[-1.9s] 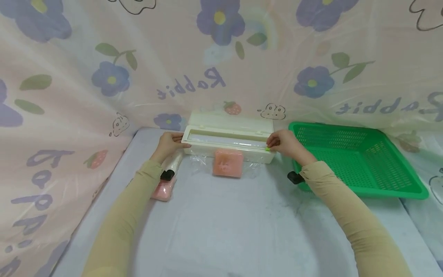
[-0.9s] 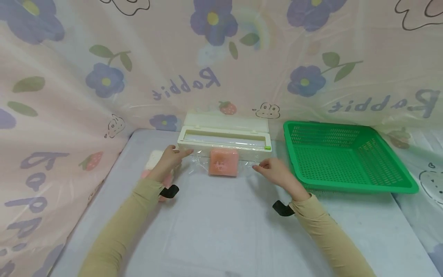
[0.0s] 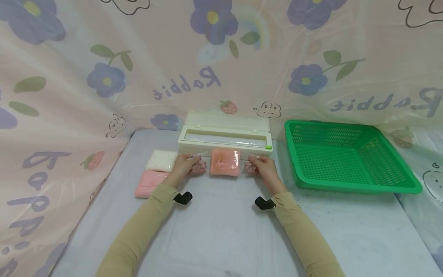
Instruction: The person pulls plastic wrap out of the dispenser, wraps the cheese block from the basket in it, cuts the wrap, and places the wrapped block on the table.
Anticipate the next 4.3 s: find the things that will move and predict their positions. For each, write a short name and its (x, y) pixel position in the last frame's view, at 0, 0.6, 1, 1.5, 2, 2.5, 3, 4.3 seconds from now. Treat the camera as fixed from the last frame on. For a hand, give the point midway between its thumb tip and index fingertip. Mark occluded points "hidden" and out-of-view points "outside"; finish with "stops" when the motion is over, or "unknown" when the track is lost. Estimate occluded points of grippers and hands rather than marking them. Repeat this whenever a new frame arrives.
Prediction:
pink cheese block: (225, 162) (230, 177) (226, 192) (227, 192) (227, 193) (226, 192) stops
clear plastic wrap sheet: (225, 162) (229, 176) (226, 191) (227, 192) (228, 193) (227, 192) (227, 190) (226, 185)
left hand: (202, 159) (203, 172) (198, 177) (205, 191) (210, 184) (217, 184) stops
right hand: (251, 159) (260, 177) (259, 200) (253, 178) (249, 195) (243, 209) (226, 222) (229, 201)

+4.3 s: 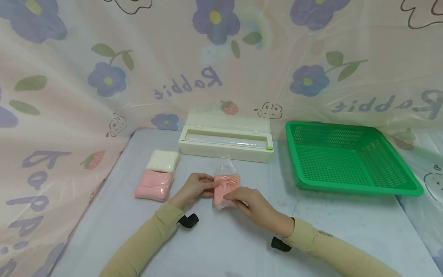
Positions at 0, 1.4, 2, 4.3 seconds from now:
left hand: (219, 184) (218, 182) (218, 183) (214, 194)
right hand: (230, 201) (236, 202) (230, 218) (256, 179)

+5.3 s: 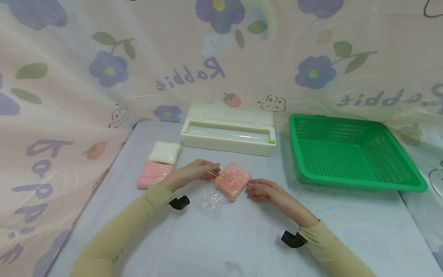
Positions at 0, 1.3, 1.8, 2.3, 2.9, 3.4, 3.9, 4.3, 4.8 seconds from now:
clear plastic wrap sheet: (227, 186) (233, 183) (232, 183) (232, 180) stops
right hand: (253, 185) (227, 214) (229, 203) (231, 183) (234, 176) (238, 173) (236, 195) (229, 198) (228, 194)

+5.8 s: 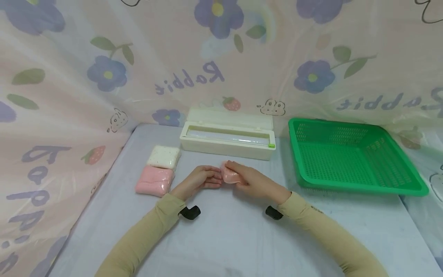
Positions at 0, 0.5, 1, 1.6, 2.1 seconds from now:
pink cheese block: (232, 173) (234, 170) (209, 173) (196, 172) (191, 174)
clear plastic wrap sheet: (232, 173) (234, 170) (209, 173) (196, 172) (191, 174)
left hand: (220, 174) (227, 173) (199, 172) (175, 166) unknown
right hand: (233, 175) (240, 165) (228, 172) (218, 171) unknown

